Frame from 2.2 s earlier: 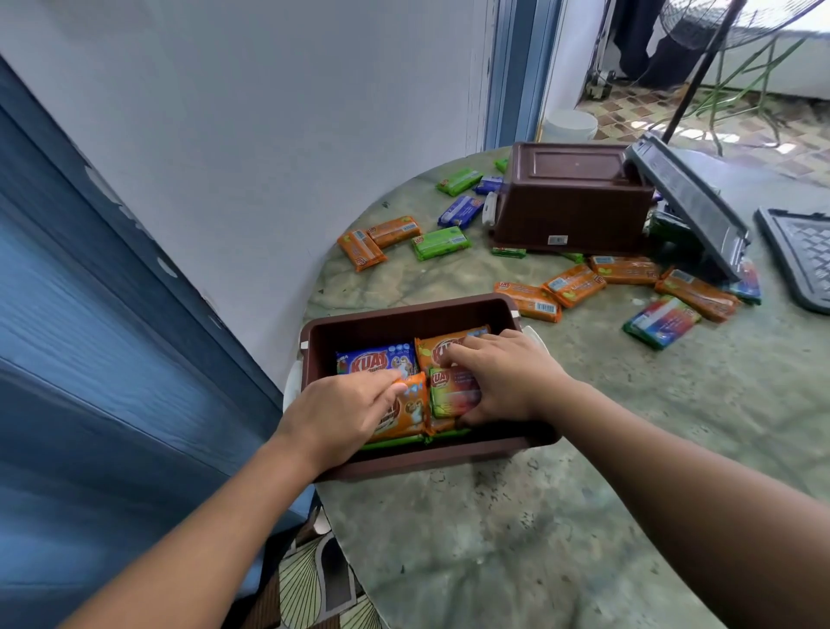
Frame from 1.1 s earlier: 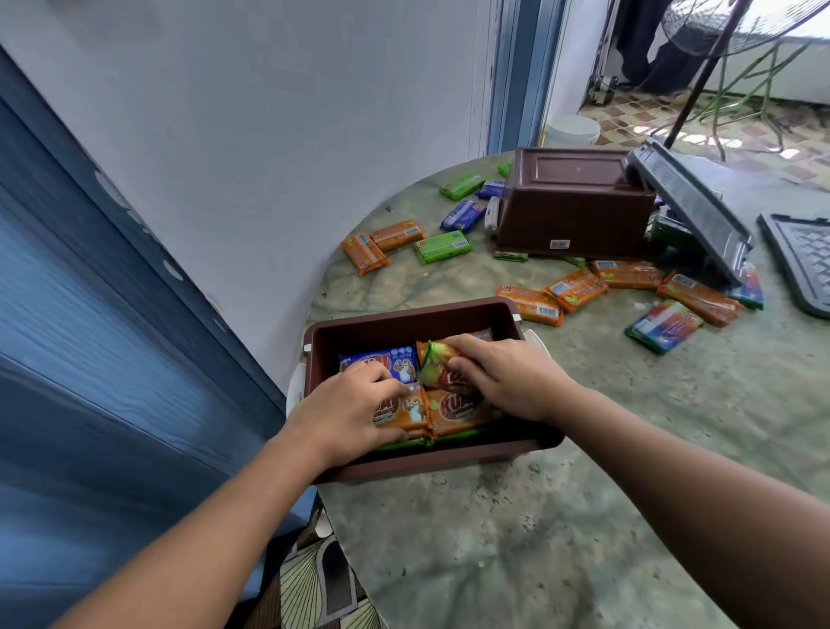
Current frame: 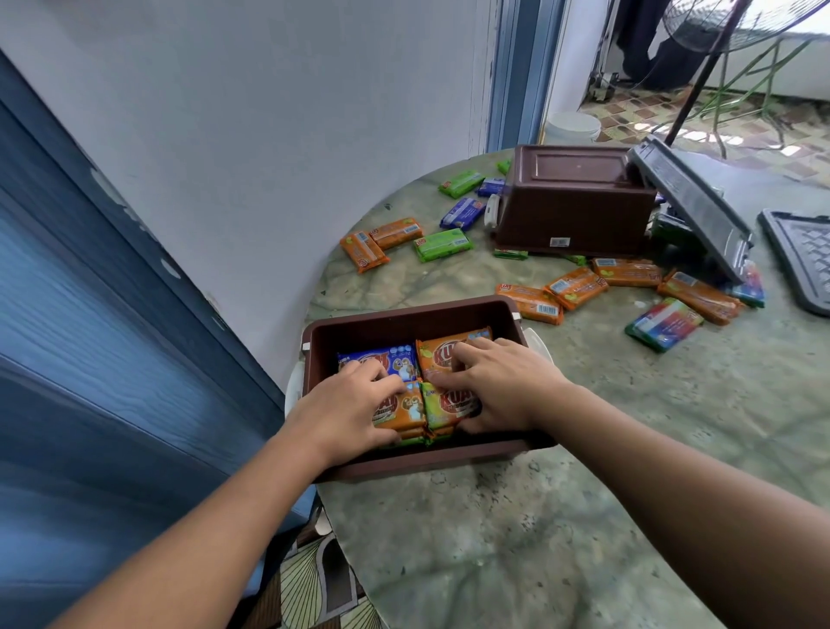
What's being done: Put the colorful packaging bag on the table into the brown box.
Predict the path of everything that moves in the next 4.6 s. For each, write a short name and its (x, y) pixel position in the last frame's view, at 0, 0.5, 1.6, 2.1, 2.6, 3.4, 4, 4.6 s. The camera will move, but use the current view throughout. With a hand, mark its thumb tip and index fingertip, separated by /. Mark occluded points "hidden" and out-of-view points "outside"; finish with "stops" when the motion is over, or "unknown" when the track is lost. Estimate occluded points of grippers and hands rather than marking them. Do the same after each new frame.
orange KUAT packet: (364, 250) (364, 250) (363, 239) (366, 253) (368, 266) (365, 255) (381, 354) (387, 358)
green KUAT packet: (442, 244) (442, 244) (434, 237) (429, 253) (427, 277) (418, 249) (444, 346) (447, 355)
left hand: (406, 435)/(408, 381) (416, 441)/(407, 383) (391, 271)/(372, 250) (396, 272)/(375, 268) (394, 288)/(348, 272) (384, 279)/(353, 251) (396, 379)/(373, 321) (398, 376)/(391, 336)
right hand: (450, 421)/(422, 365) (446, 422)/(423, 364) (425, 271)/(436, 237) (440, 279)/(429, 242) (422, 299)/(435, 266) (402, 273)/(425, 228) (437, 377)/(432, 317) (437, 379)/(426, 320)

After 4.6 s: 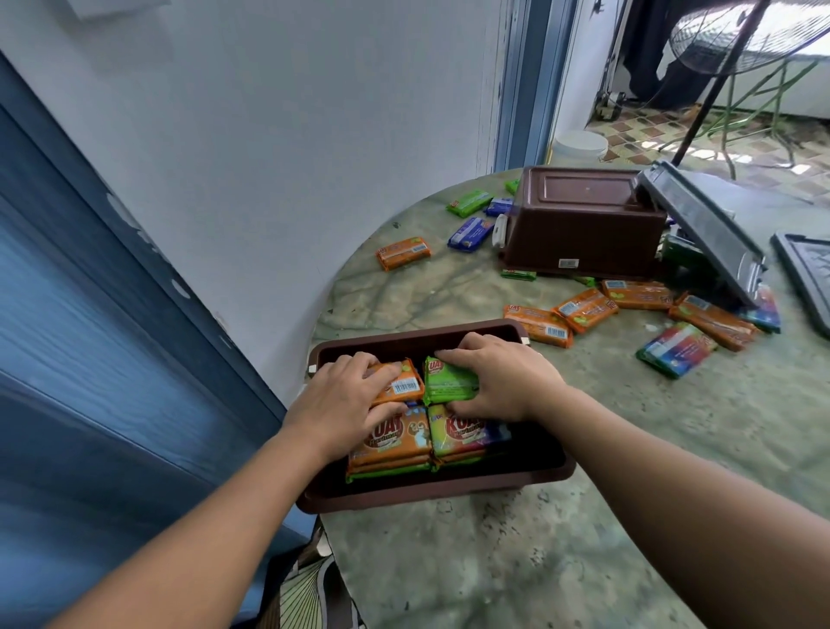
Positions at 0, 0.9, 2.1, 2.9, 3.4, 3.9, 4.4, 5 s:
green KUAT packet: (454, 380) (443, 359) (452, 367) (454, 379) stops
left hand: (404, 401)/(397, 359) (395, 391)/(388, 357) (392, 403)/(398, 367) (393, 404)/(396, 373) (394, 405)/(397, 377) (397, 390)/(389, 374) (411, 266)/(402, 272) (419, 266)/(409, 246)
right hand: (443, 404)/(433, 343) (446, 360)/(438, 342) (447, 364)/(439, 332) (446, 396)/(432, 349) (445, 396)/(427, 360) (442, 367)/(442, 346) (455, 274)/(455, 269) (448, 270)/(459, 240)

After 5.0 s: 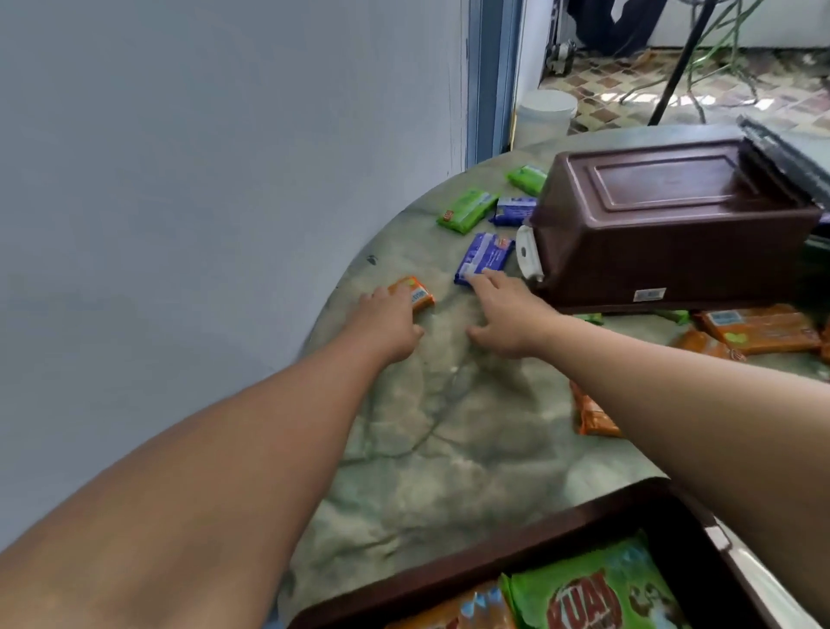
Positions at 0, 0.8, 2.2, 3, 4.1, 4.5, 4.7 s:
orange KUAT packet: (406, 296) (413, 331) outside outside outside outside outside
blue KUAT packet: (485, 258) (483, 305) outside outside outside outside outside
left hand: (422, 327)/(400, 294) (426, 352)/(394, 321) outside outside outside outside outside
right hand: (468, 328)/(473, 276) (469, 339)/(484, 303) outside/(594, 583) outside outside outside outside

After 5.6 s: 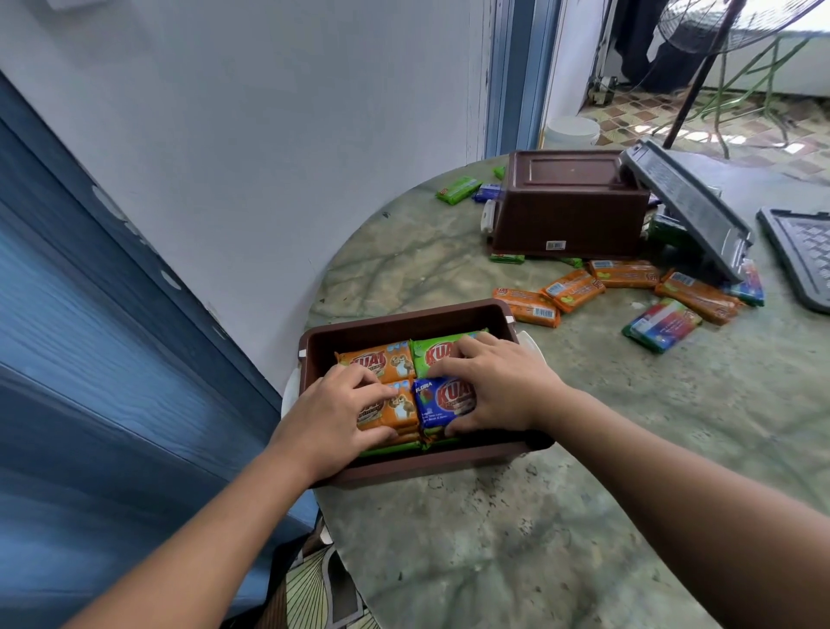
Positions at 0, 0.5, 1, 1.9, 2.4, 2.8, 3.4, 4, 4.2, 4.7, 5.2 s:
orange KUAT packet: (385, 407) outside stops
brown box with white latches: (419, 390) (419, 390) (416, 394) (483, 454) (594, 509) (659, 532) (808, 527) outside outside outside outside
left hand: (400, 432)/(397, 382) (401, 405)/(374, 355) (317, 358)/(306, 368) (357, 475)/(347, 483) (470, 586)/(443, 595) (537, 622)/outside outside outside outside outside outside
right hand: (438, 424)/(424, 363) (435, 373)/(446, 319) (500, 340)/(504, 341) (544, 365)/(534, 354) (632, 398)/(603, 379) (678, 410)/(648, 394) (767, 396)/(718, 376) outside/(813, 362) outside outside outside

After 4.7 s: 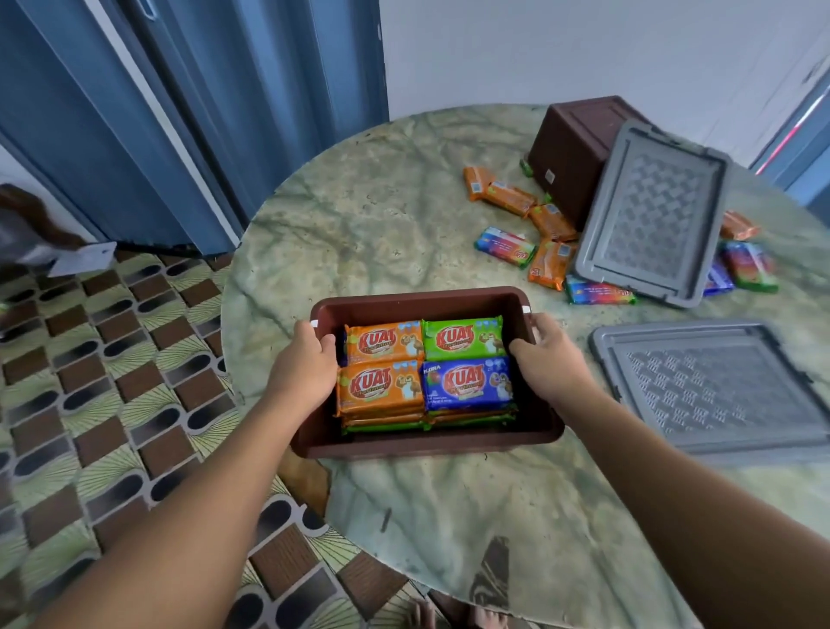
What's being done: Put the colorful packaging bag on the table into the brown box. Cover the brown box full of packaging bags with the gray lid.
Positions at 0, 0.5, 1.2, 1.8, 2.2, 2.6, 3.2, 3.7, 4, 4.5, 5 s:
brown box with white latches: (425, 375) (426, 387) (415, 438) stops
gray plastic lid: (711, 388) (711, 388) (683, 393) (677, 379) (643, 310) (483, 329) (436, 379) (425, 377) stops
left hand: (326, 332)/(311, 333) (344, 338)/(305, 322) (656, 355)/(615, 341) (668, 328)/(594, 306) (627, 262)/(551, 228) (442, 288)/(369, 263) (375, 351)/(313, 333) (371, 349)/(307, 319) (370, 350)/(318, 377) (361, 364)/(302, 344) (359, 360)/(299, 333)
right hand: (520, 341)/(517, 324) (521, 345)/(525, 334) (773, 377)/(792, 361) (769, 357)/(813, 367) (739, 293)/(781, 304) (552, 306)/(610, 299) (485, 359)/(553, 353) (478, 360)/(541, 339) (478, 358)/(540, 333) (478, 358)/(541, 332) (482, 363)/(548, 308)

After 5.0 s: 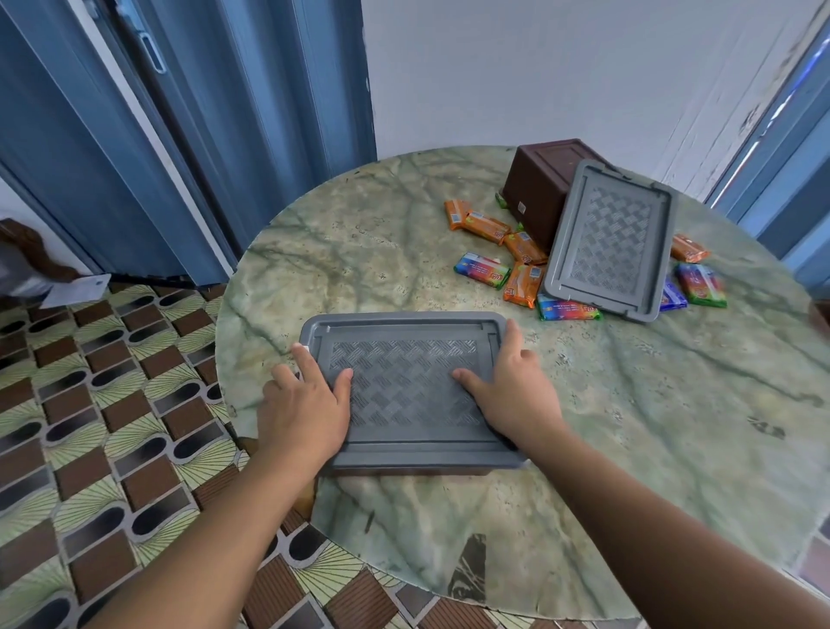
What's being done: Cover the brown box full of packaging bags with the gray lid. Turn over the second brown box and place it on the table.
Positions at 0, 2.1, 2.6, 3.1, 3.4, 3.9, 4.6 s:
gray plastic lid: (405, 386) (363, 389) stops
gray plastic lid: (611, 241) (612, 240) (591, 250) (597, 253) (597, 267) (612, 344) (572, 420)
left hand: (344, 367)/(289, 343) (590, 301)/(591, 306) unknown
right hand: (456, 368)/(514, 318) (674, 290)/(677, 291) (672, 245)/(681, 230) (674, 254)/(679, 244) (688, 247)/(705, 250) (697, 304)/(699, 314) (647, 382)/(662, 373)

